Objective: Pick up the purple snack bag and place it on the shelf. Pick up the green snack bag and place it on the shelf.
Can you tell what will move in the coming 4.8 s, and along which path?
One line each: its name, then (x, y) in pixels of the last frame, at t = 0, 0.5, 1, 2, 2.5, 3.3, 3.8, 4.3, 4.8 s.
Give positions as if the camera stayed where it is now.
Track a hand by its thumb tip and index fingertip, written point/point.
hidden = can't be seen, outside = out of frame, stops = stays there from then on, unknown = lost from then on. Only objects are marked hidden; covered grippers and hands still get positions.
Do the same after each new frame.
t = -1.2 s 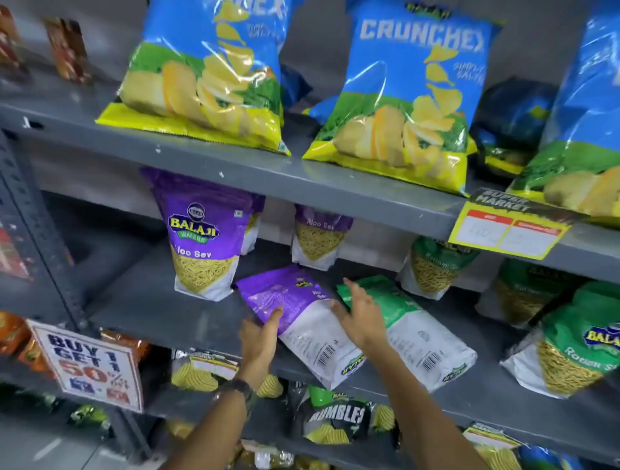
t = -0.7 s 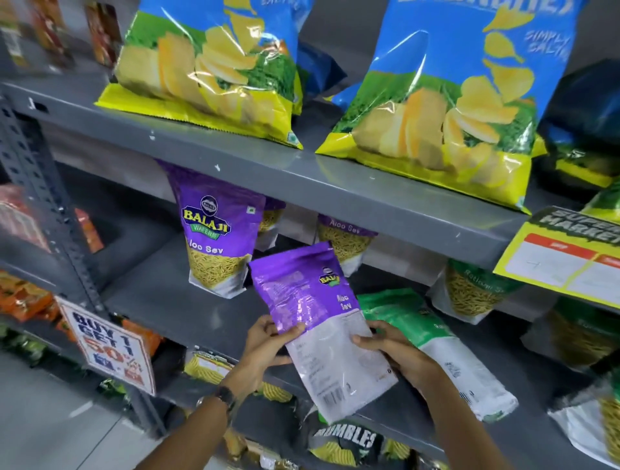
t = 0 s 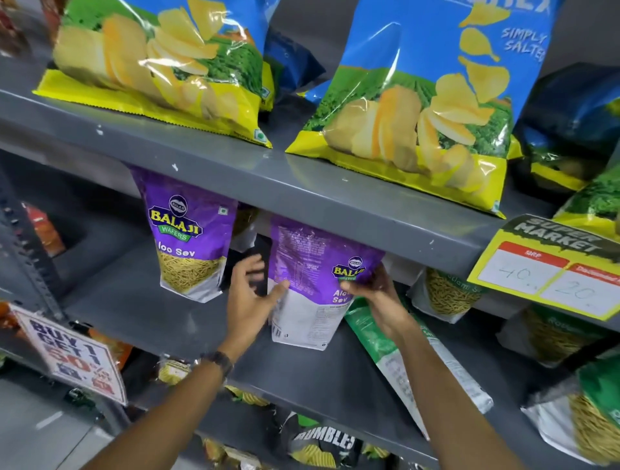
purple Aloo Sev snack bag: (315, 283) (325, 283) (301, 279) stops
green Ratlami Sev snack bag: (426, 363) (426, 363) (426, 363) (410, 357) (471, 360) (515, 358) (495, 353) (491, 349) (510, 354)
left hand: (289, 282)/(266, 259) (338, 361)/(293, 302) (286, 313)/(270, 267) (401, 362)/(378, 356) (449, 342)/(429, 310) (521, 442)/(478, 357) (477, 379)/(446, 327) (429, 344)/(430, 325) (470, 405)/(495, 391)
right hand: (337, 293)/(349, 261) (327, 296)/(337, 276) (323, 298)/(346, 271) (447, 335)/(454, 341) (477, 379)/(475, 350) (525, 354)/(541, 331) (529, 358)/(552, 337) (506, 373)/(527, 354) outside

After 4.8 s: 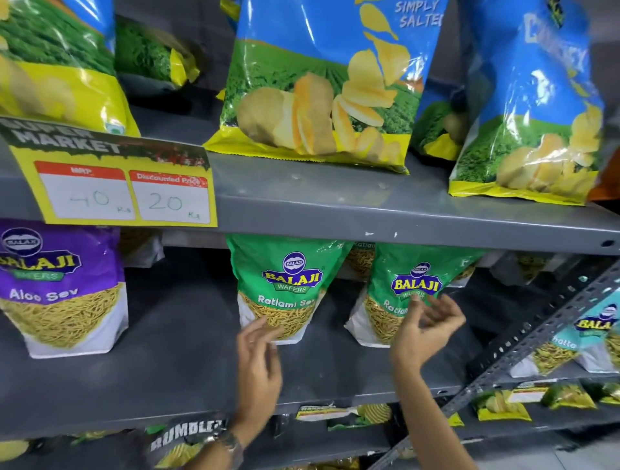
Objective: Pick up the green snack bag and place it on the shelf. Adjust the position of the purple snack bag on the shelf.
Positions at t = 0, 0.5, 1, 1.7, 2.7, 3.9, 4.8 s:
purple Aloo Sev snack bag: (56, 286) (56, 286) (56, 286) (56, 286) (56, 286) (33, 306) outside
green Ratlami Sev snack bag: (286, 284) (286, 284) (286, 284) (285, 285) (300, 320) (185, 358) (185, 358)
green Ratlami Sev snack bag: (409, 289) (405, 295) (424, 318) (432, 323) (432, 323) (432, 323) hidden
left hand: (270, 344)/(280, 324) (384, 298)/(375, 282) (400, 339)/(396, 316) (248, 292)/(237, 275) (256, 340)/(254, 321) outside outside
right hand: (415, 296)/(441, 293) (436, 290)/(436, 288) (463, 320)/(457, 315) (314, 295)/(326, 283) (342, 326)/(343, 317) (90, 310)/(79, 313) outside

